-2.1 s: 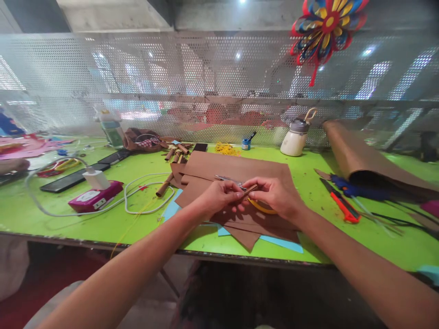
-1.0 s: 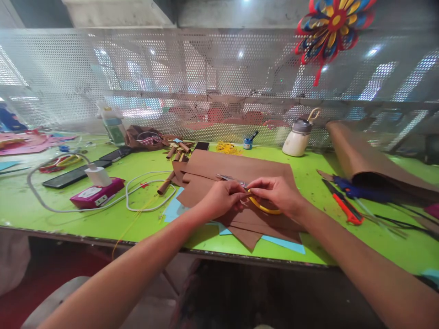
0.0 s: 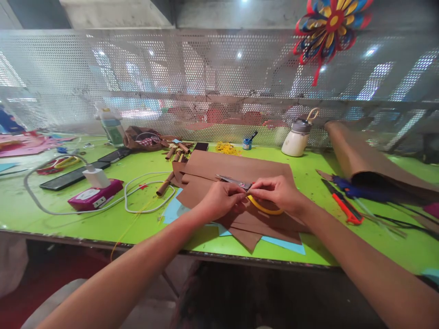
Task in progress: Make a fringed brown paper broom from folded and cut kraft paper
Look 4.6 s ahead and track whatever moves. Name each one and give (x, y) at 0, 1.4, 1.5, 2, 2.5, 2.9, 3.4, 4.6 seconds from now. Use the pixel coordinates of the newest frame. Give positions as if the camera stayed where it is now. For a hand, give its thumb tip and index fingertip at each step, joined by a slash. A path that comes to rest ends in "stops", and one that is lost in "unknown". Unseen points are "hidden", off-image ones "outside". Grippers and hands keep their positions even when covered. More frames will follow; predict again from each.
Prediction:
pleated brown paper piece: (246, 195) (248, 195) (249, 195) (251, 196) (250, 195) (252, 181) (257, 192) (241, 212)
left hand: (248, 196)/(250, 198) (251, 197)/(246, 205) (252, 198)/(247, 206) (252, 199)/(243, 209) (249, 197)/(242, 206) (244, 191)/(241, 200) (248, 197)/(249, 200) (237, 213)/(239, 216)
right hand: (253, 193)/(250, 194) (252, 195)/(251, 198) (252, 195)/(253, 199) (255, 193)/(264, 201) (259, 188)/(266, 198) (269, 176)/(261, 181) (256, 190)/(255, 199) (245, 213)/(243, 216)

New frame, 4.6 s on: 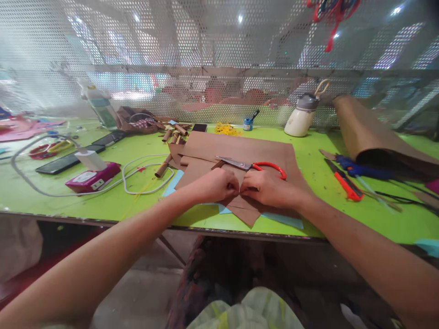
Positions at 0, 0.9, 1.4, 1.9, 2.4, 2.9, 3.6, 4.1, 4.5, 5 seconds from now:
pleated brown paper piece: (239, 192) (241, 195) (241, 195) (241, 193) (239, 172) (243, 173) (243, 169) (244, 171) (248, 162) (247, 171)
left hand: (235, 193)/(237, 195) (224, 197)/(234, 200) (231, 194)/(229, 199) (233, 192)/(240, 189) (242, 172)/(243, 184) (241, 176)/(241, 186) (240, 172)/(234, 184) (241, 173)/(238, 183) (239, 169)/(235, 181) (246, 174)/(246, 181)
right hand: (244, 193)/(242, 195) (258, 196)/(254, 200) (255, 196)/(255, 201) (254, 190)/(256, 196) (248, 175)/(241, 171) (247, 170)/(249, 176) (251, 167)/(249, 168) (254, 166)/(254, 172) (263, 151)/(253, 158) (253, 166)/(249, 165)

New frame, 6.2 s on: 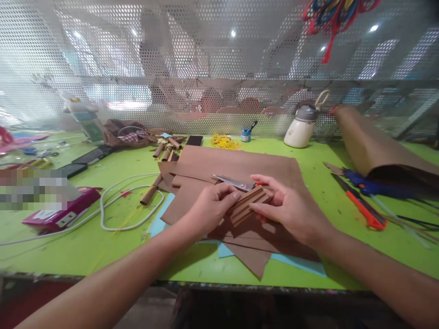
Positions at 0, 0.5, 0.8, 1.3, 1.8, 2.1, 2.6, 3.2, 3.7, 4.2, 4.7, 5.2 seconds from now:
pleated brown paper piece: (248, 206) (248, 204) (247, 205) (243, 204) (245, 195) (252, 189) (261, 185) (241, 195) (241, 192) (238, 189) (229, 178) (206, 169)
red and yellow handled scissors: (247, 187) (247, 187) (247, 187) (247, 187) (247, 187) (247, 187) (247, 187) (247, 187) (247, 187) (247, 187) (251, 193) (253, 194)
left hand: (244, 195)/(243, 203) (243, 194)/(240, 202) (245, 192)/(238, 200) (235, 185)/(236, 194) (240, 190)/(235, 199) (240, 191)/(245, 193) (241, 190)/(242, 196) (239, 194)/(253, 184) (236, 193)/(242, 196) (235, 193)/(241, 192) (221, 181)/(228, 179) (198, 169)/(205, 168)
right hand: (253, 206)/(250, 178) (251, 212)/(247, 182) (252, 209)/(247, 187) (251, 209)/(246, 189) (259, 195)/(250, 185) (259, 196)/(249, 190) (261, 198)/(255, 196) (257, 208)/(245, 199) (265, 205)/(251, 205) (265, 204)/(251, 205) (269, 203)/(255, 190) (265, 204)/(254, 190)

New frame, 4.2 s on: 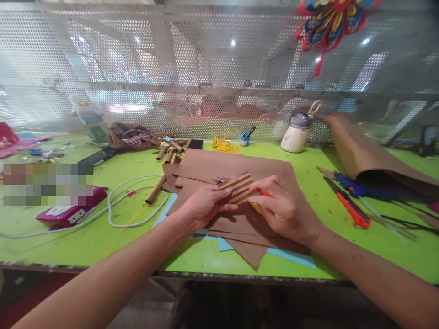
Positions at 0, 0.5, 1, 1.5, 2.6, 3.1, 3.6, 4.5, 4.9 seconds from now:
pleated brown paper piece: (237, 189) (230, 179) (208, 171) (210, 170) (208, 165) stops
red and yellow handled scissors: (257, 198) (249, 194) (252, 195) (259, 193) (238, 187) (233, 187) stops
left hand: (234, 193)/(241, 192) (222, 182)/(229, 180) (201, 170)/(207, 170) stops
right hand: (262, 202)/(249, 203) (266, 203)/(253, 191) (262, 204)/(252, 191) (267, 202)/(257, 186) (231, 194)/(238, 195) (224, 193)/(235, 198) (224, 195)/(233, 199) (227, 195)/(240, 202) (227, 195)/(241, 204)

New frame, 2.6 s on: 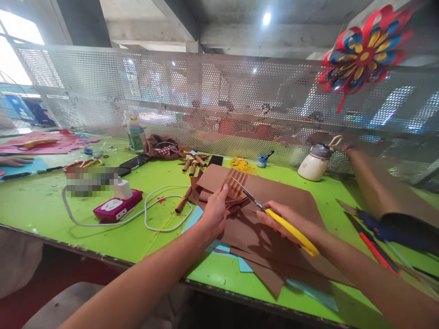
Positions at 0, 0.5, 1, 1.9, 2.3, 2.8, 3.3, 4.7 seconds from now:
red and yellow handled scissors: (264, 208) (258, 208) (257, 209) (260, 211) (261, 211) (258, 205) (252, 203) (254, 203)
left hand: (229, 186)/(233, 187) (227, 185)/(231, 187) (226, 186)/(231, 187) (227, 186)/(230, 188) (227, 186)/(231, 188) (231, 188)/(235, 189) (229, 189)/(234, 190) (233, 192)/(238, 194)
right hand: (258, 214)/(262, 216) (252, 213)/(259, 219) (252, 214)/(258, 219) (255, 215)/(265, 223) (256, 215)/(267, 225) (257, 208)/(257, 218) (249, 205)/(256, 218) (258, 201)/(254, 215)

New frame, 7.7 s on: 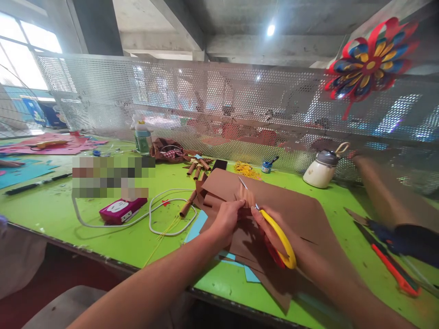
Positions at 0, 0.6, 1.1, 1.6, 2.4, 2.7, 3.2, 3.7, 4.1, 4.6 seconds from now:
pleated brown paper piece: (245, 196) (245, 196) (241, 194) (242, 195) (260, 209) (262, 221) (266, 225) stops
red and yellow handled scissors: (259, 209) (290, 205) (294, 216) (304, 220) stops
small brown paper offcut: hidden (276, 222) (276, 222) (309, 248) hidden hidden hidden hidden hidden hidden
left hand: (247, 202)/(248, 209) (241, 200)/(245, 203) (238, 198)/(242, 201) (239, 199)/(244, 203) (255, 209)/(255, 207) (258, 214)/(260, 218) (262, 220)/(264, 228) (266, 220)/(263, 224) (270, 219)/(265, 227) (263, 226)/(267, 232)
right hand: (252, 210)/(254, 217) (291, 211)/(289, 204) (295, 218)/(291, 212) (321, 269)/(329, 272) (260, 208)/(264, 214) (263, 218)/(269, 226) (267, 221)/(271, 229) (267, 221)/(270, 229) stops

